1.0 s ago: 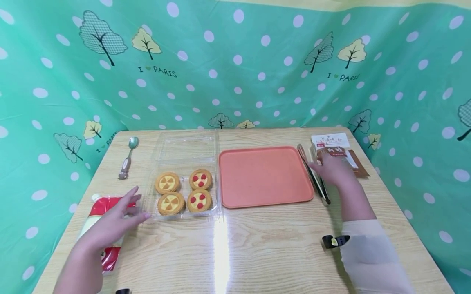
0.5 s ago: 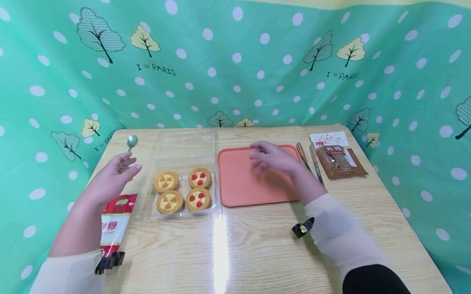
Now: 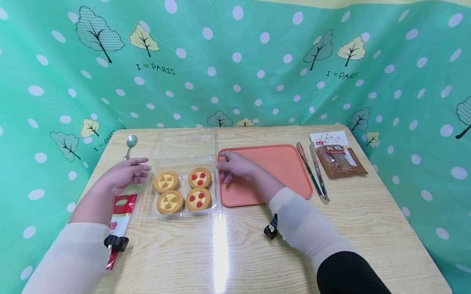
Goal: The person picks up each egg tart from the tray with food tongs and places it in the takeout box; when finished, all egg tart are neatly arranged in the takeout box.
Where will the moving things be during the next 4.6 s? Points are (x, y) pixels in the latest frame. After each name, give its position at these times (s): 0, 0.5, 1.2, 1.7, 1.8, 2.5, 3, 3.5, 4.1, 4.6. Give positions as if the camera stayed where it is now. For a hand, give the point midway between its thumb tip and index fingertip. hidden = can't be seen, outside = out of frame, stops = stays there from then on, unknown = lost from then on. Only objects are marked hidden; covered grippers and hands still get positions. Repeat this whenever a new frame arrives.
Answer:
clear plastic takeout box: (184, 180) (183, 177) (182, 189) (182, 190) stops
left hand: (142, 162) (140, 162) (140, 175) (135, 190) (134, 195) (136, 222) stops
right hand: (214, 160) (211, 159) (213, 161) (217, 184) (217, 187) (217, 204) (216, 206) (216, 212) stops

